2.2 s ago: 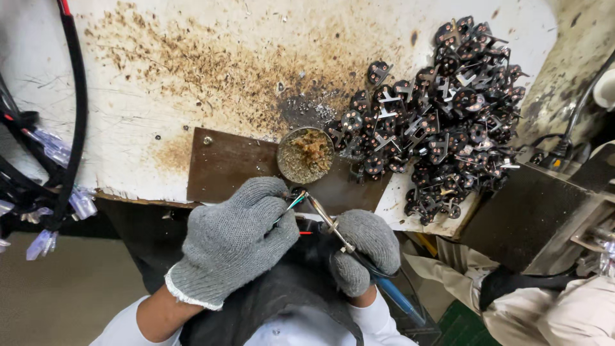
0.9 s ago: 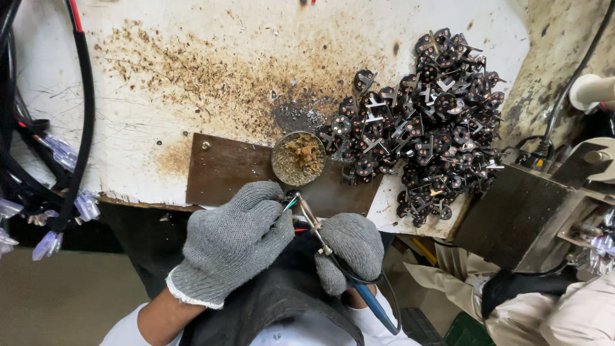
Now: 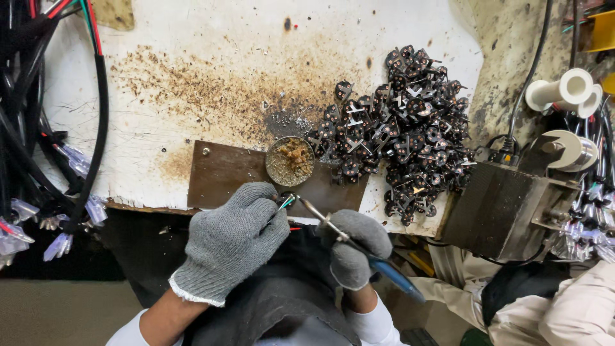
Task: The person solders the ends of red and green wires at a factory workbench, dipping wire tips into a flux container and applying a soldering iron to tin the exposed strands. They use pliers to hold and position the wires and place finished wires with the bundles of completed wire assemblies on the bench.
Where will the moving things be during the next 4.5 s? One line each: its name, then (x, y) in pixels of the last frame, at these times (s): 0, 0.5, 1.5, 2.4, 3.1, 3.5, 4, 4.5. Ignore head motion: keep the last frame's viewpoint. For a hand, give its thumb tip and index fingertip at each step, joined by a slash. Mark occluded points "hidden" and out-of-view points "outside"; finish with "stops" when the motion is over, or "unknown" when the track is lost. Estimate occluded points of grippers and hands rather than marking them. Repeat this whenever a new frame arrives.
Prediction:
soldering iron with blue handle: (359, 248) (417, 265) (365, 244) (359, 243) (368, 246) (347, 244) (361, 225) (357, 230)
cable with red and green wires and black plug insert: (285, 204) (285, 204) (289, 212) (288, 209) (292, 223) (301, 228) (290, 206) (295, 217)
left hand: (283, 216)/(272, 212) (285, 214)/(274, 212) (286, 233)/(276, 226) (285, 221)/(276, 210) (289, 255)/(283, 241) (300, 258)/(296, 240) (287, 213)/(280, 208) (289, 211)/(276, 210)
right hand: (340, 248)/(334, 228) (395, 244)/(396, 226) (328, 237)/(337, 214) (337, 222)/(330, 227) (335, 243)/(365, 226) (308, 253)/(342, 217) (335, 216)/(376, 200) (324, 219)/(340, 215)

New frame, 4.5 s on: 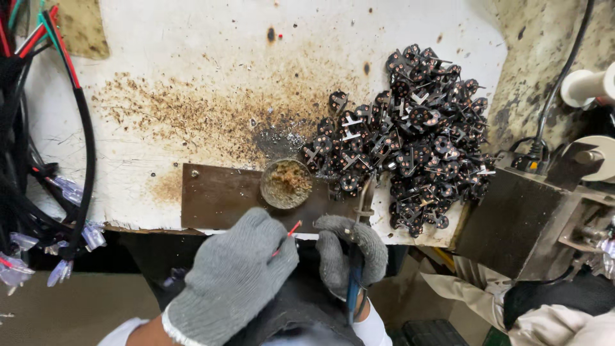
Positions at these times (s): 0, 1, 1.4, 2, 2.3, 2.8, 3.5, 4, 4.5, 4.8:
soldering iron with blue handle: (358, 244) (313, 245) (307, 251) (314, 254) (313, 253) (313, 253) (347, 282) (353, 274) (353, 276) (356, 280)
cable with red and green wires and black plug insert: (290, 234) (289, 219) (282, 219) (278, 227) (277, 229) (277, 223) (278, 228) stops
left hand: (284, 228)/(272, 227) (280, 229)/(280, 228) (274, 226)/(272, 225) (277, 240)/(268, 230) (280, 244)/(269, 232) (285, 240)/(270, 231) (284, 247)/(272, 236) (284, 244)/(270, 234) (285, 245)/(269, 236) (287, 246)/(268, 240)
right hand: (325, 232)/(341, 228) (287, 228)/(301, 223) (280, 239)/(298, 233) (293, 231)/(311, 234) (291, 231)/(309, 235) (293, 231)/(300, 228) (321, 276)/(324, 255) (324, 268)/(327, 246) (326, 266)/(327, 245) (330, 264)/(332, 248)

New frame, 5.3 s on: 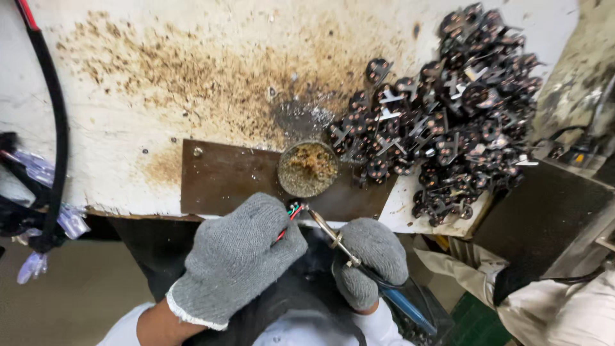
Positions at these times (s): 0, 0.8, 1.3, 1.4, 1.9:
soldering iron with blue handle: (366, 272) (352, 272) (365, 265) (392, 240) (407, 239)
left hand: (300, 232)/(282, 226) (300, 233)/(280, 224) (301, 223)/(281, 219) (300, 224)/(282, 218) (301, 218)/(285, 216)
right hand: (335, 256)/(339, 239) (324, 268)/(331, 237) (336, 256)/(333, 231) (374, 246)/(359, 224) (397, 232)/(419, 208)

